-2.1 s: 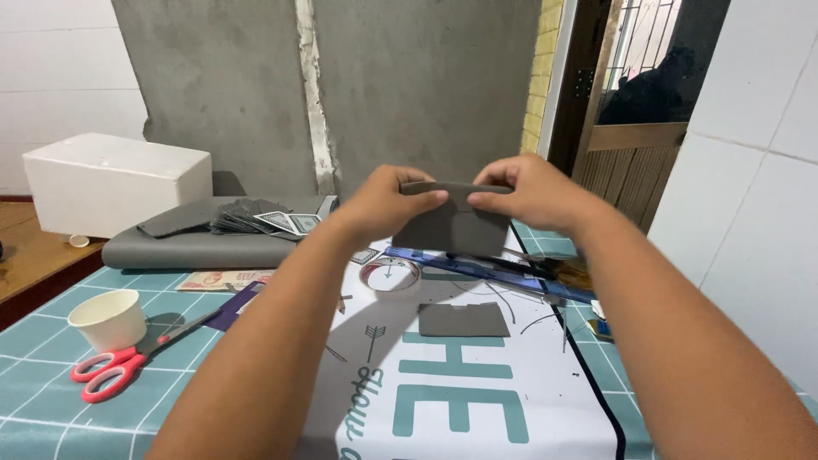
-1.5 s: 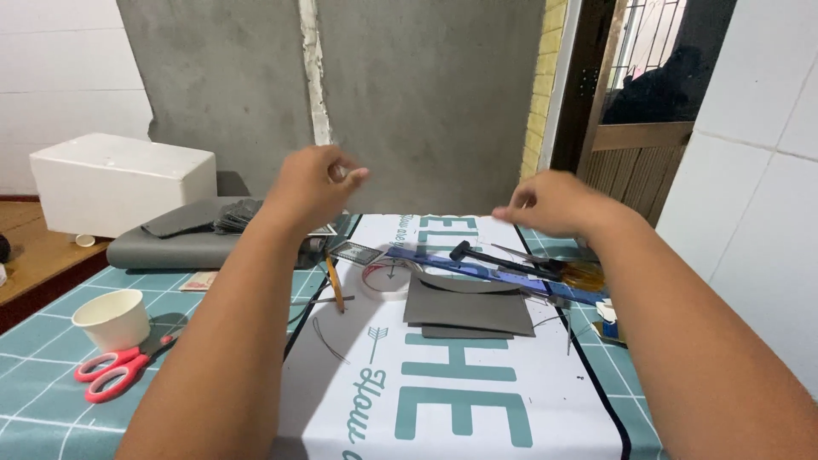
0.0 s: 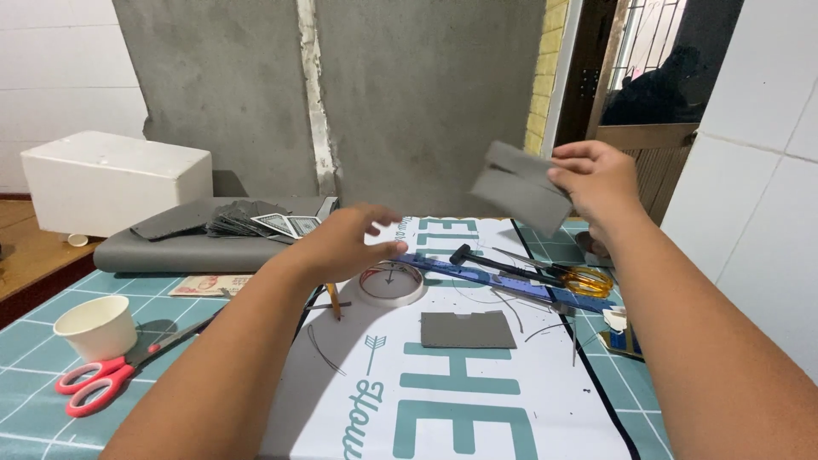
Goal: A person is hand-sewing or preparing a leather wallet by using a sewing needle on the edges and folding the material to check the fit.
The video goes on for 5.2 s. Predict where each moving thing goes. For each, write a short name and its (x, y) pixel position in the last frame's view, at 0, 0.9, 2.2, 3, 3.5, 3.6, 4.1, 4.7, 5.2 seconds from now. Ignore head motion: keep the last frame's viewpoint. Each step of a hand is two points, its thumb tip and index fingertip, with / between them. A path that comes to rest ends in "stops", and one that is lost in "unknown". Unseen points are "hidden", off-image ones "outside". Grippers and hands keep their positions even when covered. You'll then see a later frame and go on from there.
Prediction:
folded grey leather wallet: (521, 189) (451, 229) (350, 184) (320, 176) (331, 188) (328, 187) (313, 188) (327, 198) (334, 204)
small roll with red label: hidden hidden (604, 245) (604, 245) (604, 245) (604, 245) (604, 245) (595, 235) (580, 247)
rounded grey leather scrap: hidden hidden (613, 249) (613, 249) (613, 249) (613, 249) (613, 249) (582, 237) (563, 245)
left hand: (398, 247)/(399, 221) (395, 217)/(401, 204) (324, 162)/(303, 192) (288, 161)/(275, 193) (306, 165)/(292, 198) (303, 163)/(291, 196) (280, 164)/(286, 178) (298, 166)/(300, 182) (304, 170)/(303, 184)
right hand: (552, 177)/(557, 150) (468, 200)/(475, 199) (593, 209)/(605, 222) (654, 257)/(693, 259) (639, 289)/(678, 292) (640, 290)/(681, 286) (598, 244)/(622, 244) (591, 245)/(587, 242) (588, 248)/(576, 258)

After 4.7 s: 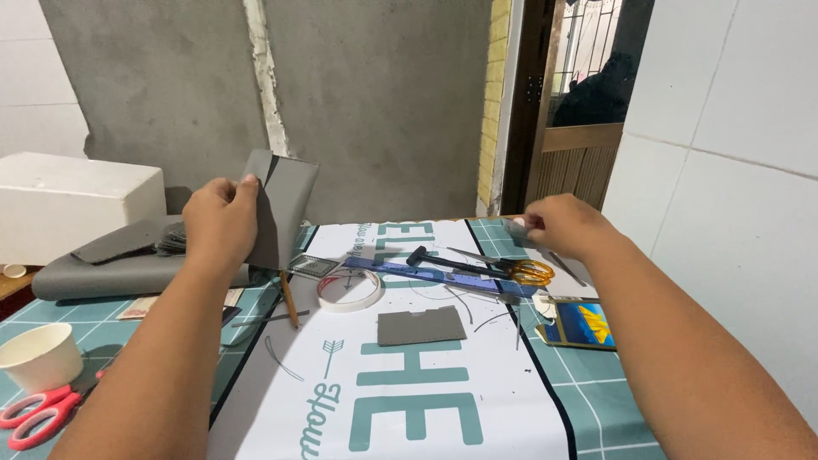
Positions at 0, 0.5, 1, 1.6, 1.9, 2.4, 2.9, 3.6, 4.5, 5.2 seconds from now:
folded grey leather wallet: (277, 210) (286, 216) (321, 253) (331, 288) (330, 288) (332, 289) (333, 289) (349, 251) (384, 237) (392, 223)
small blue sandpaper piece: hidden hidden hidden hidden hidden hidden hidden (484, 200) hidden (368, 212)
small roll with red label: (527, 230) (516, 241) stops
rounded grey leather scrap: (519, 233) (504, 241) (515, 241) stops
blue and yellow flat box: (588, 323) (588, 323) (588, 323) (588, 323) (588, 323) (588, 323) (588, 324) (554, 336) stops
left hand: (245, 180)/(248, 196) (251, 183)/(251, 197) (315, 217)/(309, 226) (337, 252)/(334, 261) (345, 250)/(331, 271) (341, 252)/(335, 260) (341, 252)/(334, 261) (348, 228)/(356, 224) (376, 222)/(384, 213) (383, 226)/(396, 231)
right hand: (531, 239)/(528, 237) (528, 242)/(519, 252) (563, 267)/(585, 267) (582, 267)/(620, 273) (574, 258)/(625, 239) (555, 302)/(557, 292) (545, 303)/(548, 293) (490, 194)/(482, 189) (418, 198)/(412, 197) (395, 214)/(385, 206)

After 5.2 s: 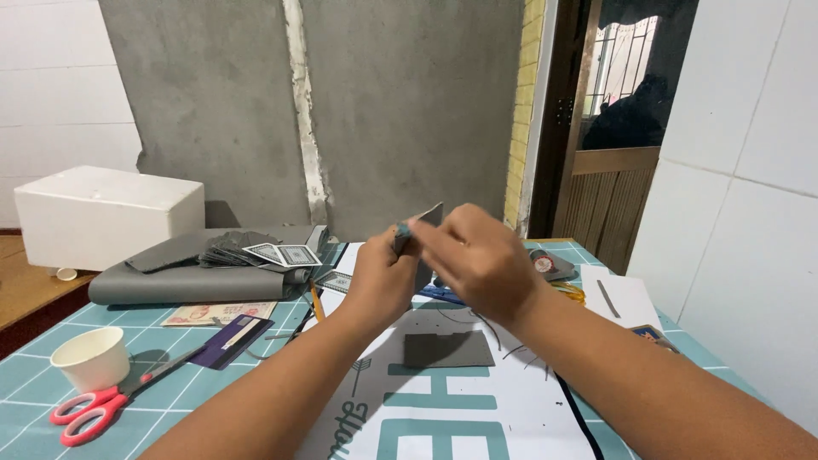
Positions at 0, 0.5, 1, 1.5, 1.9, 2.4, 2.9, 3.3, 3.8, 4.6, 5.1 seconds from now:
small blue sandpaper piece: (401, 235) (458, 194) (404, 236) (481, 194) (467, 201) (424, 229) (471, 202) (476, 211) (498, 208) (416, 251) (434, 240)
left hand: (414, 248)/(427, 253) (416, 238)/(429, 232) (414, 240)/(422, 231) (418, 240)/(432, 207) (418, 238)/(428, 208) (424, 241)/(434, 217) (422, 246)/(437, 221) (422, 247)/(437, 223) (424, 243)/(439, 224) (415, 254)/(428, 241) (420, 250)/(434, 242)
right hand: (428, 238)/(418, 230) (474, 201)/(468, 196) (422, 239)/(415, 235) (487, 204)/(480, 187) (464, 198)/(467, 192) (422, 233)/(430, 221) (472, 194)/(477, 191) (477, 202)/(482, 197) (496, 199)/(504, 193) (409, 239)/(413, 231) (425, 228)/(432, 218)

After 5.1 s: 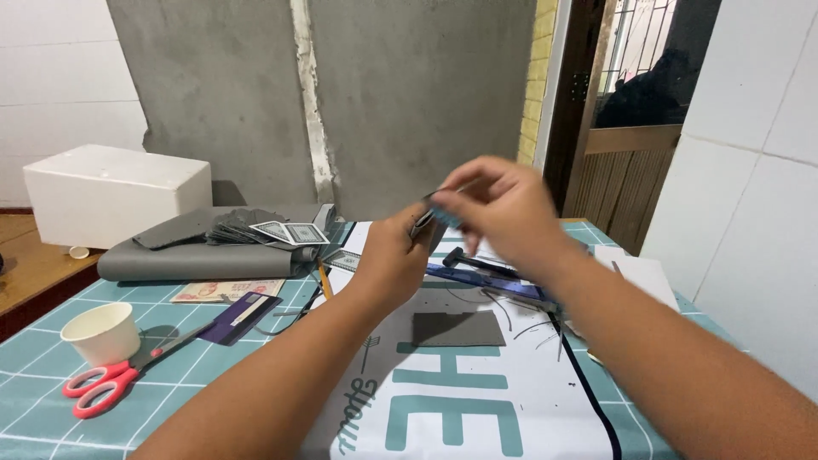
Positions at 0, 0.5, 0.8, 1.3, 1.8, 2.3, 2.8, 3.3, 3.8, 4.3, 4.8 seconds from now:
small blue sandpaper piece: (444, 212) (485, 190) (484, 194) (459, 204) (438, 226) (445, 219) (472, 200) (457, 207) (438, 221) (455, 205) (460, 207)
right hand: (435, 200)/(443, 189) (482, 179)/(488, 170) (482, 186)/(486, 176) (455, 197)/(461, 186) (431, 212)/(437, 202) (437, 207)/(441, 197) (469, 188)/(475, 177) (452, 197)/(459, 188) (429, 206)/(437, 198) (452, 191)/(455, 187) (459, 194)/(460, 191)

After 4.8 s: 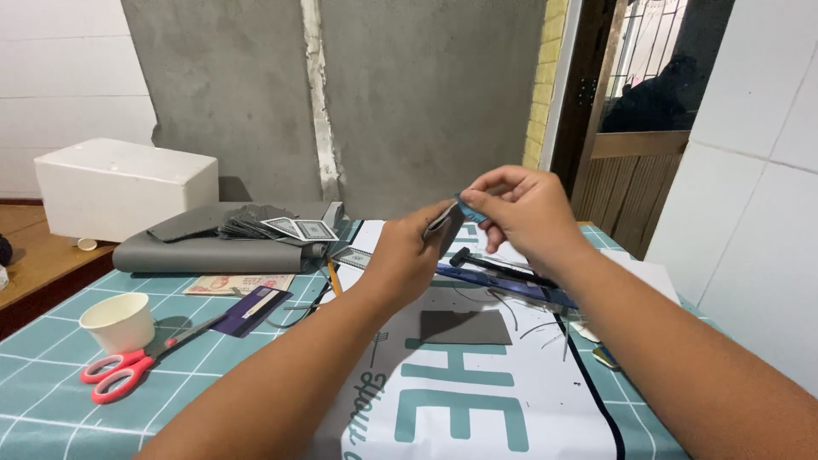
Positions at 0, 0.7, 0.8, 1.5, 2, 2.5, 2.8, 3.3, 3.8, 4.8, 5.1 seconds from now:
folded grey leather wallet: (445, 225) (444, 222) (437, 224) (424, 229) (403, 235) (431, 233) (474, 167) (450, 208) (460, 225) (461, 237) (461, 235)
small blue sandpaper piece: (469, 208) (472, 199) (456, 217) (477, 230) (474, 263) (487, 218) (524, 176) (513, 203) (481, 200) (472, 217) (473, 221)
left hand: (444, 227)/(458, 207) (442, 219)/(456, 203) (441, 222)/(454, 212) (381, 162)/(400, 191) (377, 171)/(409, 199) (432, 201)/(447, 204) (488, 194)/(483, 176) (449, 215)/(461, 171) (470, 226)/(479, 203) (463, 242)/(469, 233) (463, 240)/(470, 246)
right hand: (468, 196)/(469, 192) (471, 179)/(475, 177) (451, 200)/(456, 195) (467, 204)/(468, 215) (458, 240)/(459, 237) (478, 196)/(480, 194) (525, 158)/(520, 166) (519, 178)/(517, 191) (483, 199)/(486, 191) (476, 212)/(471, 206) (474, 213)/(470, 210)

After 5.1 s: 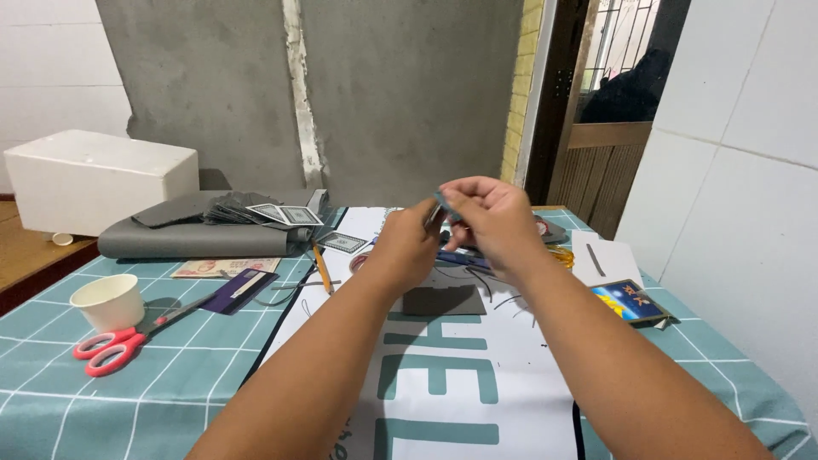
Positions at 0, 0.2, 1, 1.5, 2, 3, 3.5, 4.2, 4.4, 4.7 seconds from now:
folded grey leather wallet: (435, 216) (428, 219) (431, 218) (430, 220) (428, 223) (436, 217) (432, 218) (446, 202) (433, 212) (449, 203)
small blue sandpaper piece: (445, 202) (438, 209) (439, 207) (436, 214) (431, 222) (450, 203) (435, 212) (515, 167) (446, 204) (534, 168)
left hand: (437, 220)/(444, 226) (429, 222)/(433, 226) (432, 222)/(439, 223) (433, 226)/(439, 228) (432, 228)/(438, 226) (434, 221)/(446, 213) (436, 224)/(447, 211) (438, 214)/(455, 176) (437, 211)/(454, 173) (443, 213)/(461, 177)
right hand: (445, 193)/(442, 191) (436, 198)/(436, 194) (439, 201)/(436, 197) (435, 207)/(434, 203) (426, 213)/(426, 206) (450, 196)/(448, 190) (441, 206)/(440, 198) (520, 154)/(521, 148) (443, 198)/(446, 187) (541, 157)/(543, 151)

